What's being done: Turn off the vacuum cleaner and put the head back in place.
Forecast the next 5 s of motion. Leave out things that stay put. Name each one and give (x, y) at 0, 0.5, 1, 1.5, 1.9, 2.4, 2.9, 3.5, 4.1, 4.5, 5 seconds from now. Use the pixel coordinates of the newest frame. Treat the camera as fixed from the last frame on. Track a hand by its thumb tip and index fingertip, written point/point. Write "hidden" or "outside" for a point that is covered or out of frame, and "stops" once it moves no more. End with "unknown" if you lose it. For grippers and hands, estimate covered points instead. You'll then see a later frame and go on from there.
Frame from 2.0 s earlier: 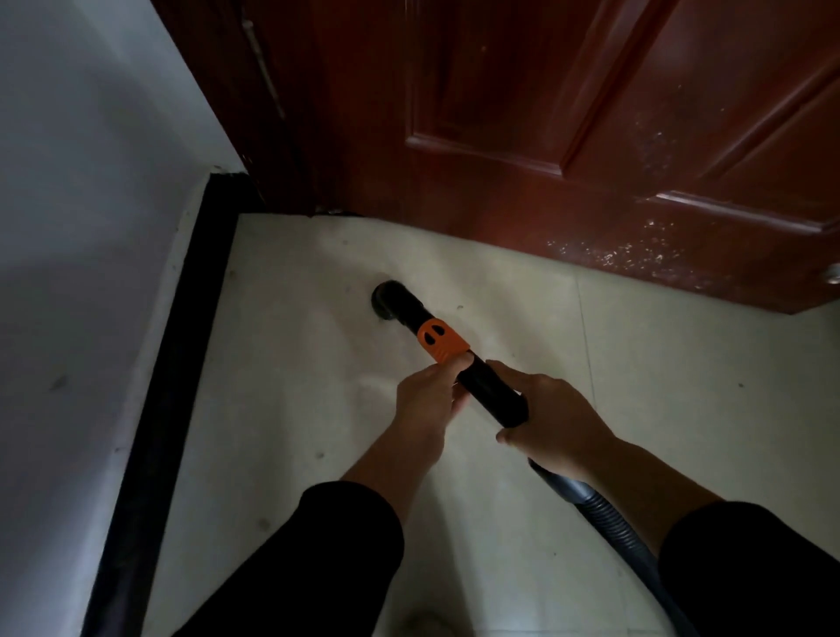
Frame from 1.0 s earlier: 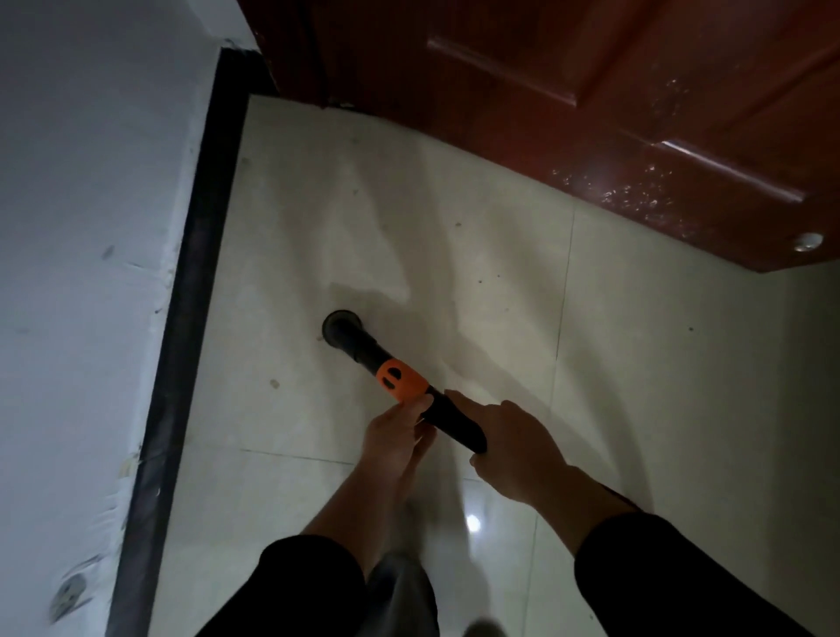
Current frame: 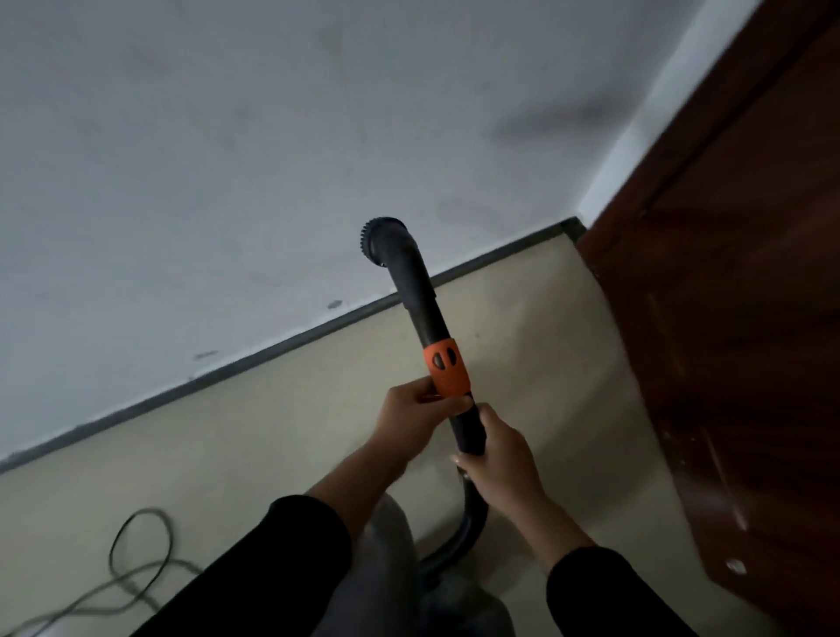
black vacuum hose with wand and brush head: (455, 394) (100, 534) outside outside outside outside outside outside outside outside outside
left hand: (469, 404)/(466, 392) outside unknown
right hand: (449, 454)/(459, 418) outside/(124, 587) outside outside outside outside outside outside outside outside outside

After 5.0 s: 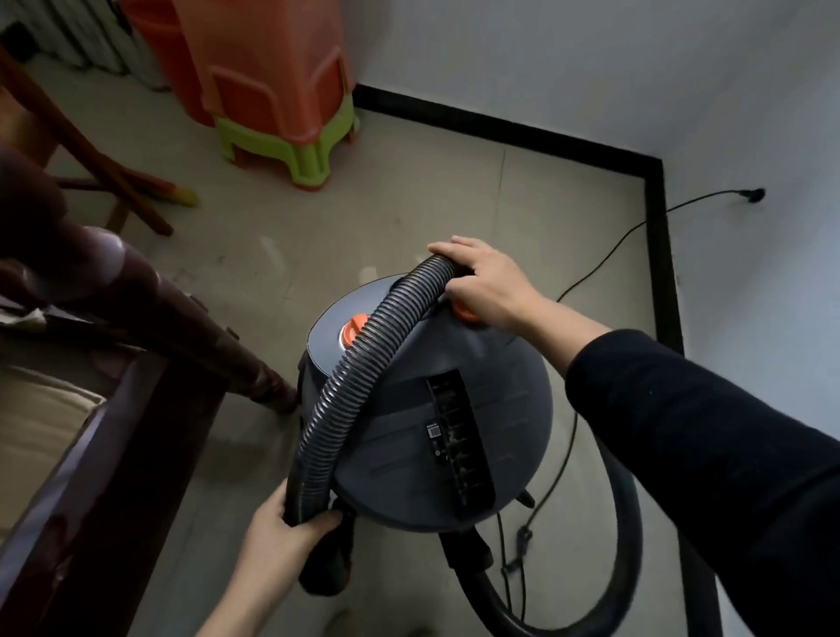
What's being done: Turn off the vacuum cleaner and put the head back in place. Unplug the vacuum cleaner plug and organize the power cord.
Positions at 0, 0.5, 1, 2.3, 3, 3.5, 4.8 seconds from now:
black vacuum hose with wand and brush head: (348, 387) (366, 395) (387, 381) (577, 526) stops
black power cord with plug: (571, 440) (571, 440) (571, 440) (571, 440) (571, 440) (712, 197) (667, 372)
left hand: (338, 521)/(333, 497) (368, 515)/(346, 501) (401, 473)/(352, 439) (791, 372)/(759, 355) (733, 226)/(712, 212) (702, 210)/(692, 200) (709, 407)/(723, 416)
right hand: (448, 291)/(430, 244) (424, 284)/(443, 252) (422, 307)/(443, 267) outside/(827, 365) (789, 209)/(783, 182) (747, 196)/(741, 193) (737, 367)/(742, 375)

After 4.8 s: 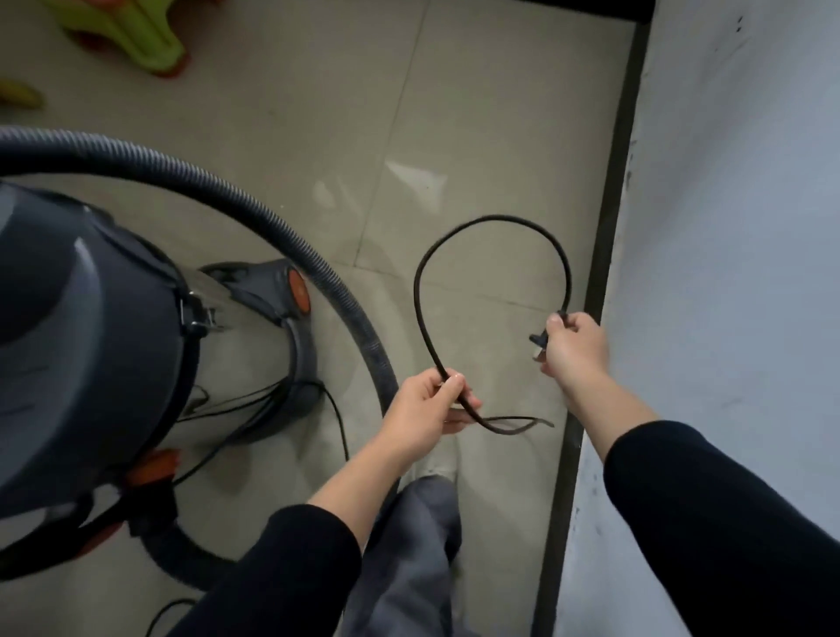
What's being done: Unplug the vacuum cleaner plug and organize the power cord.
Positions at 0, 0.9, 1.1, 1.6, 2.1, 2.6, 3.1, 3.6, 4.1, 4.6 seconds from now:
gray canister vacuum cleaner: (131, 341) (131, 341) (131, 341) (131, 341) (131, 341) (131, 341) (131, 341) (131, 341) (131, 341) (130, 321)
black power cord with plug: (423, 322) outside outside outside outside outside outside outside outside (54, 593)
left hand: (459, 374)/(468, 390) outside outside outside outside outside outside outside outside (16, 568)/(31, 518)
right hand: (552, 313)/(546, 326) outside outside outside outside outside outside outside (11, 550)/(55, 520) outside

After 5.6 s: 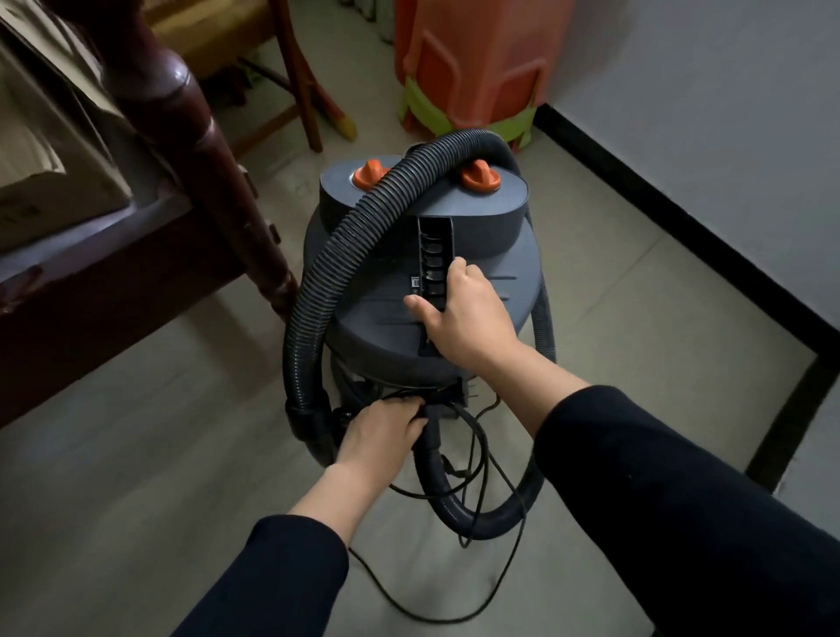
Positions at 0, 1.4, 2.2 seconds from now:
gray canister vacuum cleaner: (423, 282) (349, 94) (316, 75)
black power cord with plug: (453, 453) (443, 184) (397, 159)
left hand: (422, 411)/(422, 403) (424, 133)/(424, 143) (387, 105)/(386, 119)
right hand: (408, 292)/(449, 272) (378, 32)/(383, 11) (329, 4)/outside

